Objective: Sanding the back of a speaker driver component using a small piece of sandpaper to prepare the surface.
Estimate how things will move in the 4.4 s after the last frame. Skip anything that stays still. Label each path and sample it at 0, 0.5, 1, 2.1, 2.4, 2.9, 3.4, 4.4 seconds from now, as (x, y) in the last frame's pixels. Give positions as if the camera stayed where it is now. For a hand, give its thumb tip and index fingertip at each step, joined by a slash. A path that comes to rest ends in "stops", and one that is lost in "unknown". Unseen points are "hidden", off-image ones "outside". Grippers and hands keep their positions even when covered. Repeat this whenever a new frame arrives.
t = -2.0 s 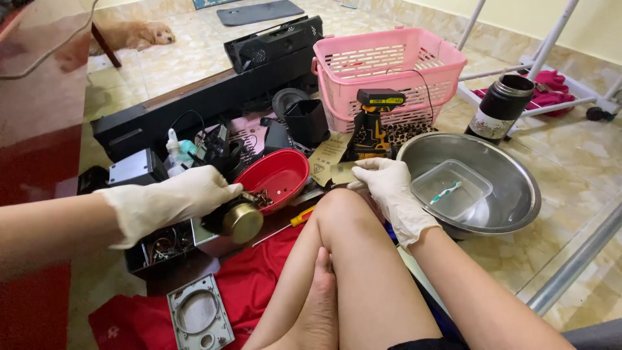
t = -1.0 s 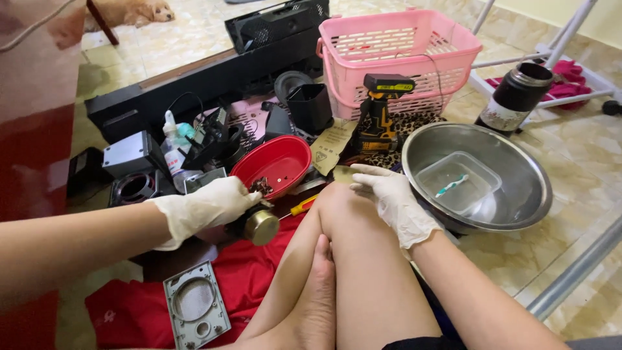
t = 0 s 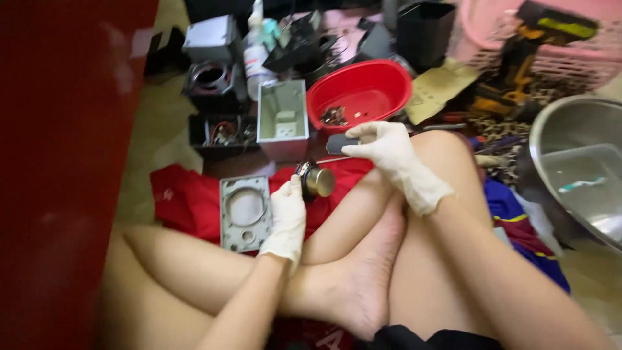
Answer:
small piece of sandpaper: (339, 144) (320, 160) (322, 155) (320, 157) (308, 163) (321, 151) (309, 167) (318, 152)
left hand: (294, 179)/(306, 184) (292, 178)/(300, 184) (293, 177)/(299, 182) (289, 177)/(298, 182) (290, 177)/(298, 182) (291, 177)/(301, 184) (290, 177)/(300, 183) (285, 177)/(293, 181)
right hand: (341, 154)/(348, 133) (328, 169)/(328, 152) (328, 163)/(325, 149) (328, 164)/(324, 150) (314, 168)/(309, 149) (326, 159)/(322, 143) (319, 175)/(310, 160) (321, 159)/(317, 145)

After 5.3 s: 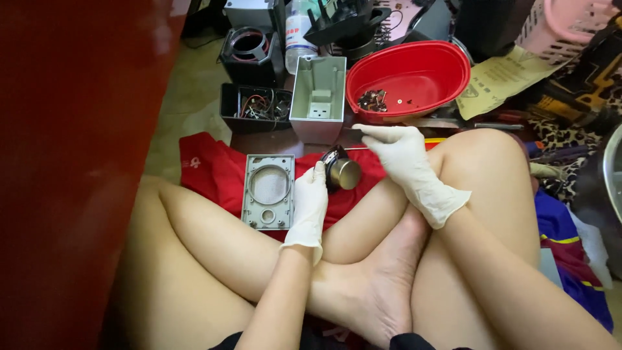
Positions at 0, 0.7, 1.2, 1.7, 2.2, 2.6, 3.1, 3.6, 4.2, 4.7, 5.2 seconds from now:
black speaker driver with metal magnet: (340, 170) (338, 170) (338, 170) (338, 169) (338, 170) (339, 170) (338, 171) (338, 170) (339, 168) (337, 169) (349, 188)
small piece of sandpaper: (355, 133) (345, 142) (345, 148) (359, 144) (356, 148) (364, 131) (359, 141) (348, 153) (361, 138) (358, 131) (369, 141)
left hand: (321, 165)/(329, 169) (319, 165)/(326, 171) (319, 164)/(328, 168) (316, 163)/(323, 166) (317, 162)/(323, 166) (318, 162)/(323, 166) (317, 163)/(322, 166) (316, 162)/(323, 165) (318, 161)/(325, 164) (328, 143)/(325, 136) (371, 183)/(345, 156)
right hand: (362, 144)/(362, 129) (347, 150)/(344, 133) (350, 157)/(345, 143) (363, 153)/(363, 138) (362, 156)/(360, 144) (367, 140)/(365, 126) (365, 152)/(361, 140) (358, 161)/(354, 148) (364, 147)/(366, 134) (364, 137)/(369, 124) (370, 130)/(369, 128)

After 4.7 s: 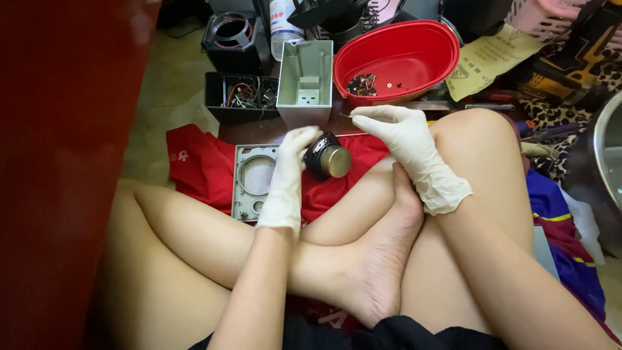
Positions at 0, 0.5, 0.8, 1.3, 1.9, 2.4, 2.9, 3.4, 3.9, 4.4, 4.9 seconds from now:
black speaker driver with metal magnet: (328, 157) (340, 175) (342, 146) (338, 156) (324, 149) stops
small piece of sandpaper: (347, 116) (358, 125) (360, 121) (340, 114) (336, 139) (334, 142) (336, 136) (338, 138) (337, 138) (339, 137) (337, 145)
left hand: (316, 130)/(314, 123) (362, 169)/(335, 143) (359, 164)/(334, 137) (361, 171)/(332, 152) (349, 151)/(324, 145) (357, 158)/(327, 151) stops
right hand: (353, 122)/(357, 108) (358, 114)/(358, 113) (363, 125)/(362, 110) (344, 107)/(343, 101) (338, 127)/(339, 120) (335, 129)/(335, 122) (340, 123)/(340, 118) (341, 125)/(340, 119) (339, 125)/(339, 117) (343, 125)/(343, 118) (338, 133)/(338, 125)

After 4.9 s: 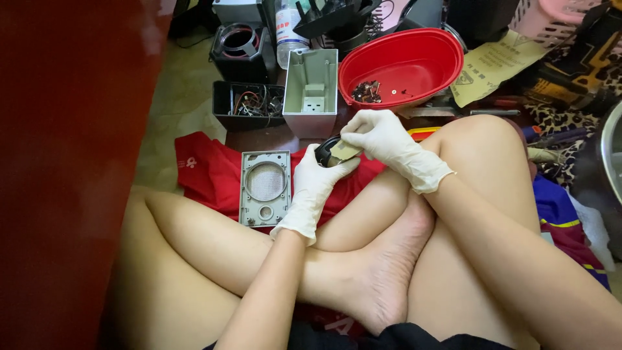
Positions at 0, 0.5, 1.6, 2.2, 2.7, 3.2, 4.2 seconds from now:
black speaker driver with metal magnet: (332, 155) (334, 153) (335, 155) (335, 153) (332, 155) (328, 154) (350, 168)
small piece of sandpaper: (344, 150) (349, 141) (350, 147) (354, 135) (347, 144) (349, 145) (355, 132)
left hand: (364, 163)/(335, 156) (363, 161)/(335, 154) (362, 164)/(336, 156) (361, 163)/(336, 152) (360, 163)/(331, 139) (352, 162)/(328, 144) (356, 194)/(350, 174)
right hand: (346, 138)/(345, 130) (351, 130)/(351, 123) (352, 134)/(351, 125) (359, 126)/(360, 118) (350, 132)/(351, 126) (351, 134)/(350, 126) (359, 119)/(361, 116)

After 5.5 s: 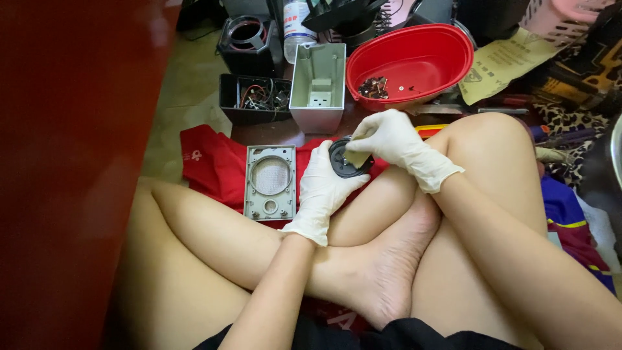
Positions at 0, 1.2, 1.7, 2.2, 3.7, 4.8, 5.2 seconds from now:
small piece of sandpaper: (356, 156) (355, 155) (356, 150) (357, 152) (352, 151) (347, 144) (342, 146)
left hand: (371, 179)/(338, 148) (370, 180)/(341, 151) (369, 180)/(341, 152) (370, 180)/(342, 154) (370, 184)/(340, 150) (374, 187)/(327, 140) (374, 184)/(328, 138)
right hand: (351, 151)/(351, 139) (349, 151)/(352, 139) (352, 143)/(354, 132) (352, 147)/(354, 137) (348, 144)/(348, 132) (347, 137)/(349, 128) (351, 142)/(351, 129)

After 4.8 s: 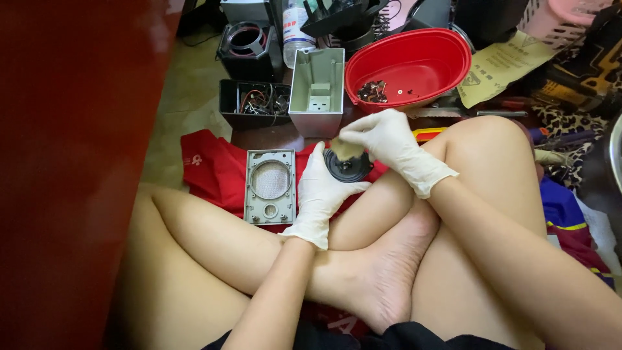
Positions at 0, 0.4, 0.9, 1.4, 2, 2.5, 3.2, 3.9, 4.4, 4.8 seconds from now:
left hand: (372, 190)/(325, 144) (372, 187)/(326, 142) (370, 192)/(337, 153) (369, 192)/(338, 155) (372, 191)/(340, 154) (371, 191)/(337, 153) (371, 190)/(340, 156) stops
right hand: (345, 141)/(347, 132) (349, 146)/(349, 133) (350, 146)/(349, 139) (353, 140)/(351, 133) (355, 144)/(353, 135) (355, 142)/(353, 133) (353, 145)/(351, 136) (355, 146)/(352, 137) (357, 143)/(354, 134) (359, 136)/(359, 128)

